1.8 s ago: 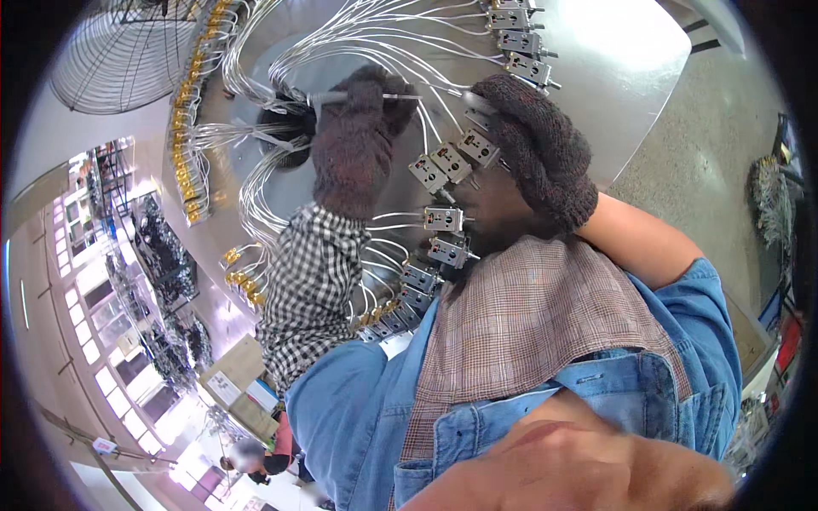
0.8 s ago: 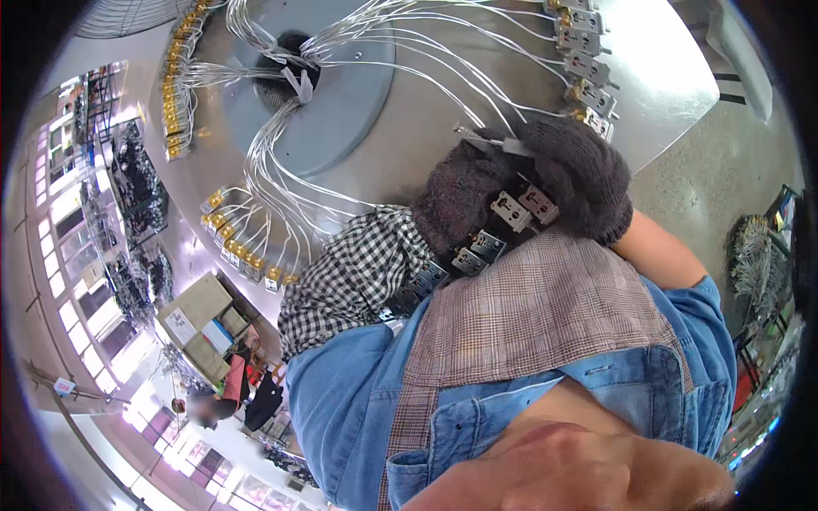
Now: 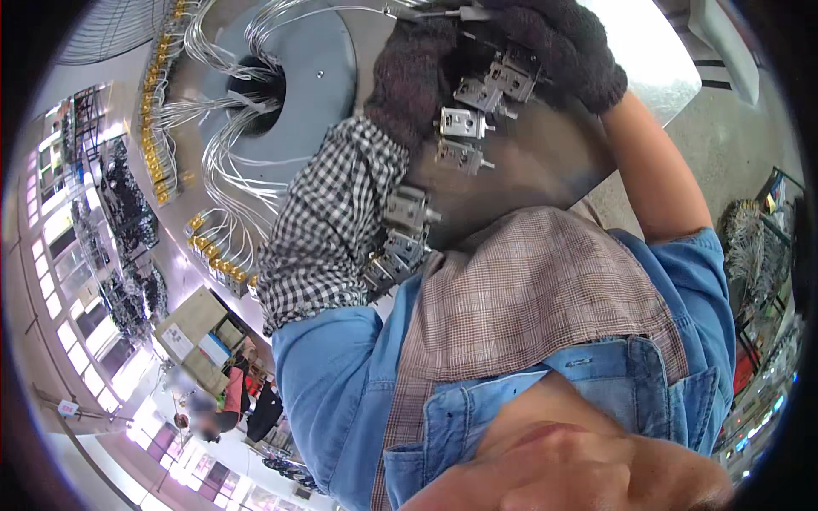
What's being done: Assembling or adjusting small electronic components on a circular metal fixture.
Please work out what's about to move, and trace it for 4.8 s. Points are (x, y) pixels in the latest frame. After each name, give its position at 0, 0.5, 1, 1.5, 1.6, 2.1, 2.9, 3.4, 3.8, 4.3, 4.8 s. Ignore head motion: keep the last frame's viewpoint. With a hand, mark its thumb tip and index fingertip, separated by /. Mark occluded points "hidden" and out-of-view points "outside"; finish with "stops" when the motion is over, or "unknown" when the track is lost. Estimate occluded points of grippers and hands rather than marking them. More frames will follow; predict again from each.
grey-handled screwdriver: (415, 15) (382, 70) (347, 141) (157, 133) (183, 173) (215, 126) (173, 139) outside outside outside outside
grey-handled screwdriver: (477, 14) hidden hidden hidden hidden outside outside outside outside outside hidden
bunch of metal thermostats with capillary tubes: (222, 261) (222, 261) (222, 261) (222, 261) (296, 279) (352, 256) (450, 247) (459, 226) stops
small cluster of metal thermostats: (507, 79) outside outside outside outside outside outside outside outside outside outside
left hand: (458, 22)/(473, 10) outside (377, 99)/(374, 75) (196, 117)/(198, 91) (216, 165)/(217, 147) (257, 118)/(246, 90) (200, 76)/(213, 50) outside outside outside outside
right hand: (511, 13)/outside outside outside outside outside outside outside outside outside outside unknown

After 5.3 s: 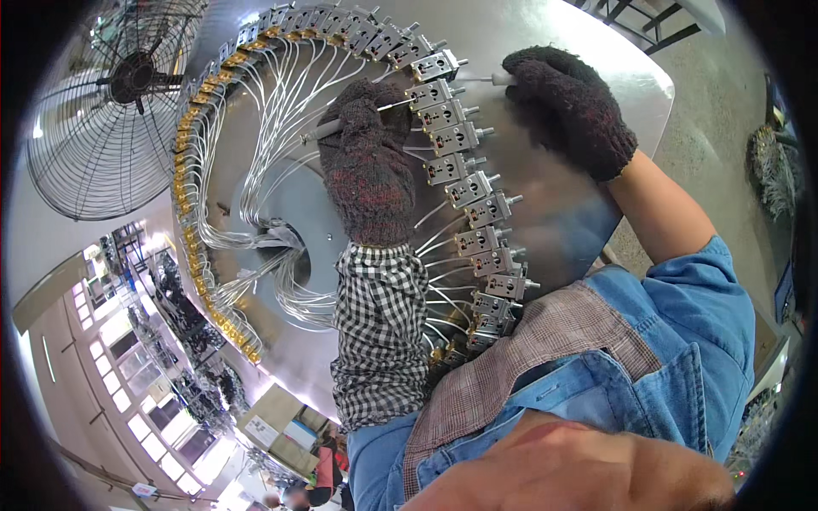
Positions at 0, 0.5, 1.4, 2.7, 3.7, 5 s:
grey-handled screwdriver: (504, 79) (487, 86) (483, 79) (479, 78) stops
right hand: (531, 69)/(512, 65) (509, 71)/(493, 70) (495, 64)/(482, 44) (494, 63)/(481, 56) (489, 58)/(482, 75) (489, 52)/(477, 56)

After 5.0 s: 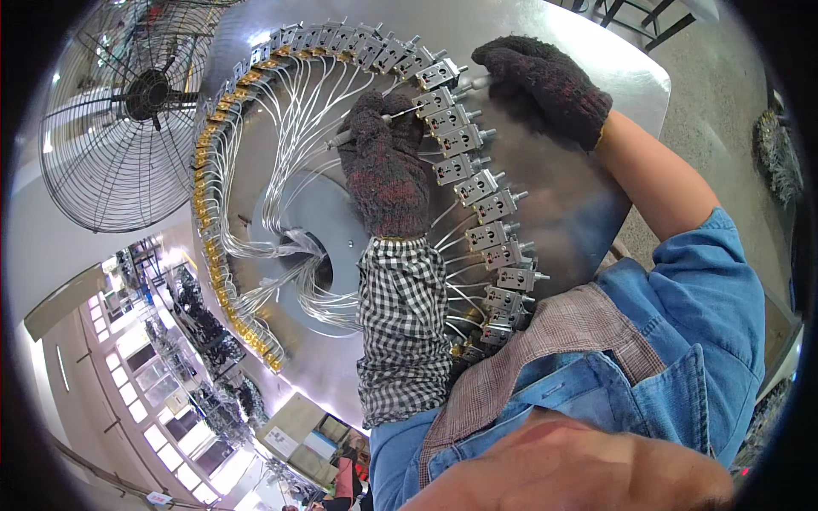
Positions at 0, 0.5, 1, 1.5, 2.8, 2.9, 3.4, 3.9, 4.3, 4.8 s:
grey-handled screwdriver: (364, 129) (364, 129) (367, 151) (376, 149) (381, 147) (377, 145) (381, 140) (378, 144) (382, 141) (376, 146)
grey-handled screwdriver: (483, 82) (483, 82) (510, 97) (504, 105) (504, 109) (502, 104) stops
left hand: (369, 109)/(375, 98) (369, 113)/(374, 100) (367, 138)/(371, 120) (377, 137)/(387, 116) (379, 134)/(387, 119) (378, 134)/(387, 118) (382, 128)/(393, 113) (377, 135)/(389, 114) (388, 132)/(395, 111) (378, 131)/(388, 113)
right hand: (494, 60)/(483, 65) (499, 59)/(479, 58) (527, 85)/(508, 74) (519, 89)/(499, 76) (517, 95)/(502, 87) (517, 89)/(502, 81) (515, 111)/(505, 85) (518, 96)/(502, 85) (516, 80)/(503, 81) (511, 85)/(501, 91)

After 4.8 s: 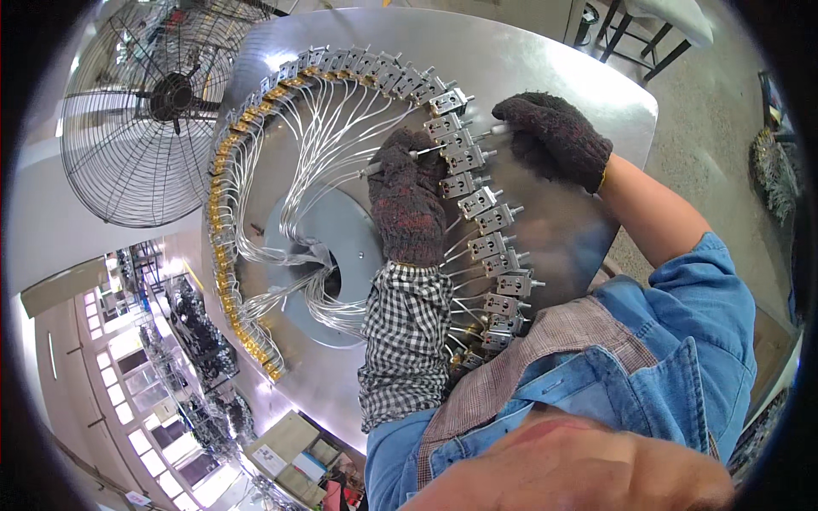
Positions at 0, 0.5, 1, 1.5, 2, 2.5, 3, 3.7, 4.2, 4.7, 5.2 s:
grey-handled screwdriver: (392, 162) (391, 162) (394, 159) (392, 162) (396, 186) (399, 183) stops
grey-handled screwdriver: (502, 129) (503, 127) (502, 127) (501, 126) (523, 140) (518, 150) stops
left hand: (395, 149)/(405, 134) (393, 151)/(402, 136) (390, 149)/(402, 133) (395, 150)/(404, 136) (399, 172)/(410, 156) (399, 171)/(410, 154) (401, 165)/(413, 151) (401, 170)/(410, 153) (409, 168)/(416, 153) (409, 167)/(416, 151) (402, 166)/(411, 151)
right hand: (514, 113)/(505, 119) (516, 112)/(503, 108) (509, 112)/(500, 110) (514, 110)/(501, 107) (537, 127)/(522, 112) (536, 139)/(519, 115) (533, 133)/(517, 110) (529, 131)/(514, 115) (525, 123)/(511, 121) (524, 124)/(510, 122) (529, 131)/(513, 117)

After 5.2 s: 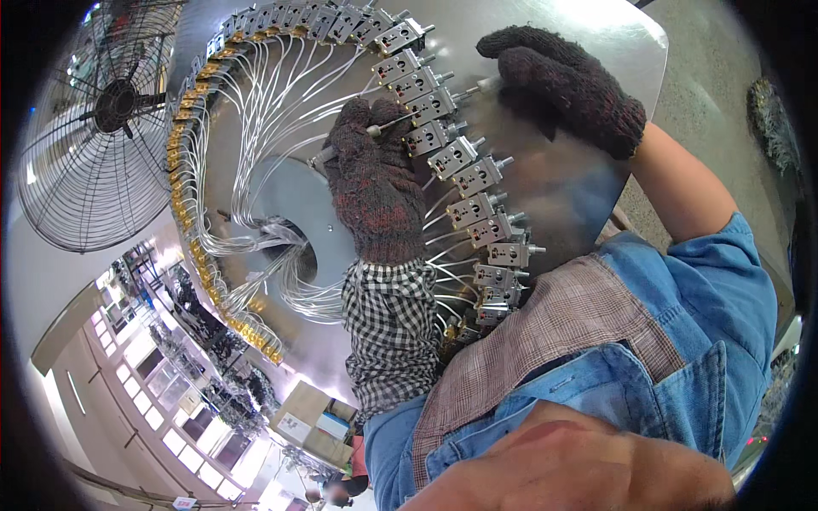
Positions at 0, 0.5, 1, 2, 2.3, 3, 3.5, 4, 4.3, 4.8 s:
grey-handled screwdriver: (353, 143) (353, 140) (352, 146) (355, 173) stops
grey-handled screwdriver: (492, 83) (490, 78) (492, 83) (490, 114) stops
left hand: (350, 126)/(361, 104) (355, 126)/(365, 105) (352, 130)/(364, 108) (350, 160)/(366, 138) (351, 158)/(365, 140) (355, 158)/(368, 139) (351, 163)/(362, 139) (348, 163)/(355, 139) (350, 161)/(361, 141) (351, 164)/(361, 137)
right hand: (512, 61)/(489, 46) (502, 54)/(484, 53) (514, 63)/(491, 45) (515, 100)/(489, 67) (511, 96)/(488, 79) (516, 100)/(490, 65) (521, 105)/(489, 74) (509, 96)/(489, 85) (512, 111)/(491, 78) (508, 106)/(487, 69)

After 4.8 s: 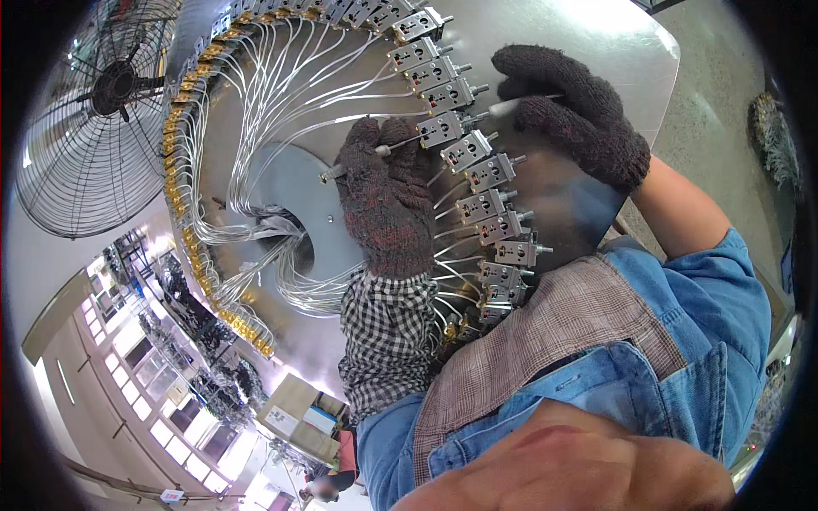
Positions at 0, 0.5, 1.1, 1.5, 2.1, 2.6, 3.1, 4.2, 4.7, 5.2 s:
grey-handled screwdriver: (362, 161) (363, 161) (361, 162) (360, 162) (364, 161) (362, 165) (380, 195) (383, 198) stops
grey-handled screwdriver: (505, 109) (505, 111) (504, 109) (504, 109) (502, 107) (501, 107) (533, 120) (515, 127) stops
left hand: (357, 154)/(368, 126) (363, 145)/(377, 125) (355, 151)/(366, 125) (361, 149)/(375, 124) (370, 146)/(373, 123) (360, 150)/(376, 126) (376, 196)/(382, 158) (383, 195)/(398, 157) stops
right hand: (524, 104)/(505, 64) (519, 103)/(502, 72) (530, 93)/(505, 65) (527, 99)/(505, 58) (519, 78)/(498, 69) (523, 83)/(500, 57) (559, 102)/(534, 74) (538, 102)/(511, 90) (529, 96)/(506, 93) (524, 91)/(514, 103)

